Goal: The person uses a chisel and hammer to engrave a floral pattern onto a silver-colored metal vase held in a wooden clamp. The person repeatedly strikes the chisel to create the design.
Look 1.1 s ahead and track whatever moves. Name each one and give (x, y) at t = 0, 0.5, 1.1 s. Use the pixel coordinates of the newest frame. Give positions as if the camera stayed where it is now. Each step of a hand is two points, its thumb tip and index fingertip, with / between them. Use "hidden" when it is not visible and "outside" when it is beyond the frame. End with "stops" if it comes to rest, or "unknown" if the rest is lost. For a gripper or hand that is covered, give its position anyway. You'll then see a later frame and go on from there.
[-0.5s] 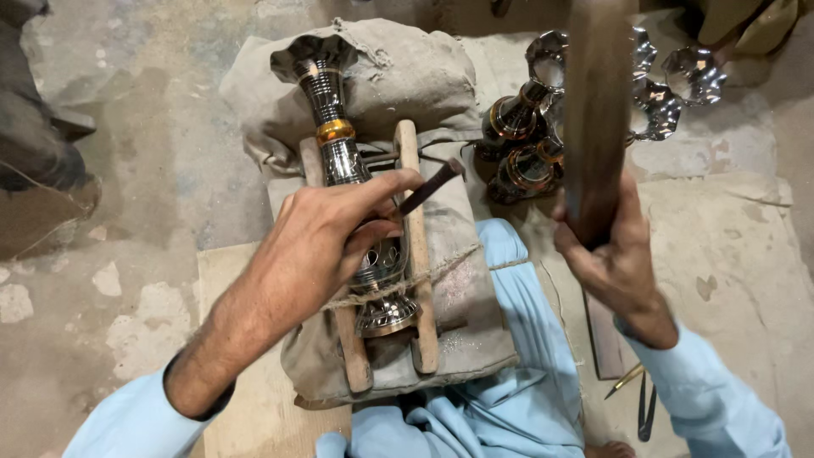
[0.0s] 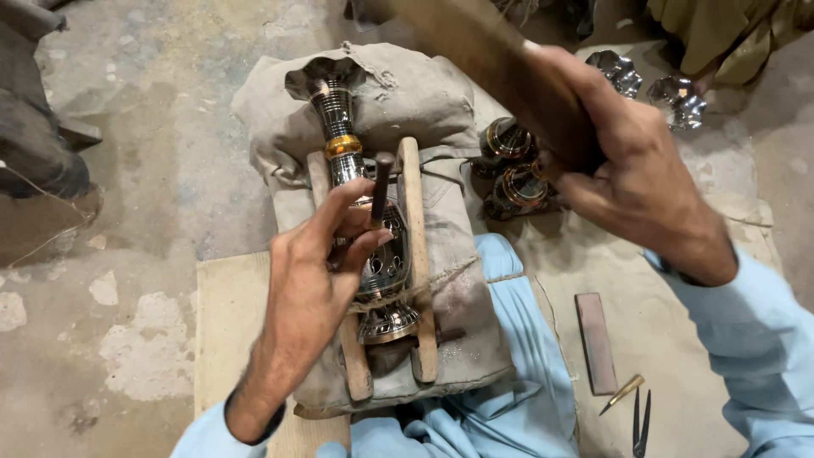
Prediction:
dark metal chisel: (380, 193) (345, 205) (338, 217)
long wooden striking stick: (502, 70) (321, 56) (331, 124)
left hand: (375, 234)/(370, 183) (369, 241)/(338, 201) (367, 239)/(330, 207)
right hand: (562, 153)/(526, 72) (495, 145)/(424, 55) (496, 139)/(425, 68)

